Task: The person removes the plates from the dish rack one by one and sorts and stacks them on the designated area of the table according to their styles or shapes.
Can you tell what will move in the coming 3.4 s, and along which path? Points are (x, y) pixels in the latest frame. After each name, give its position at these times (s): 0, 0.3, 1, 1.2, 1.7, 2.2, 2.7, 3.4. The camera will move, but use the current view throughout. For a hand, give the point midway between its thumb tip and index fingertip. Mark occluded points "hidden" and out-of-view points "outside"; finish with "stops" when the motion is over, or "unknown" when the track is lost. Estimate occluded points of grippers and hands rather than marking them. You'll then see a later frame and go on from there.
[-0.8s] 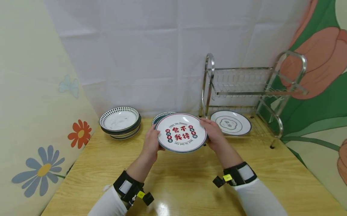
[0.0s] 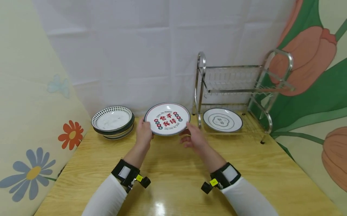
white plate with red characters: (168, 119) (165, 113) (164, 120) stops
left hand: (155, 119) (155, 115) (155, 120) (153, 121) (151, 123) (152, 124) (151, 120) (191, 126)
right hand: (191, 124) (177, 134) (174, 139) (174, 139) (176, 137) (176, 137) (178, 135) (219, 109)

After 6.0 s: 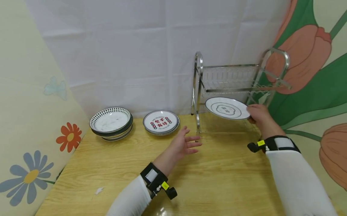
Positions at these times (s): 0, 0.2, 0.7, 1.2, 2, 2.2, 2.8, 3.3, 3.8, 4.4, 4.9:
white plate with black flower outline: (228, 109) (227, 111) (207, 119) (177, 129) (170, 132) (169, 132) (163, 110) (161, 118) stops
left hand: (195, 128) (188, 126) (178, 121) (164, 126) (156, 128) (156, 129) (152, 114) (155, 121) (153, 122) stops
right hand: (253, 108) (253, 108) (229, 109) (199, 115) (193, 118) (192, 116) (184, 118) (174, 130) stops

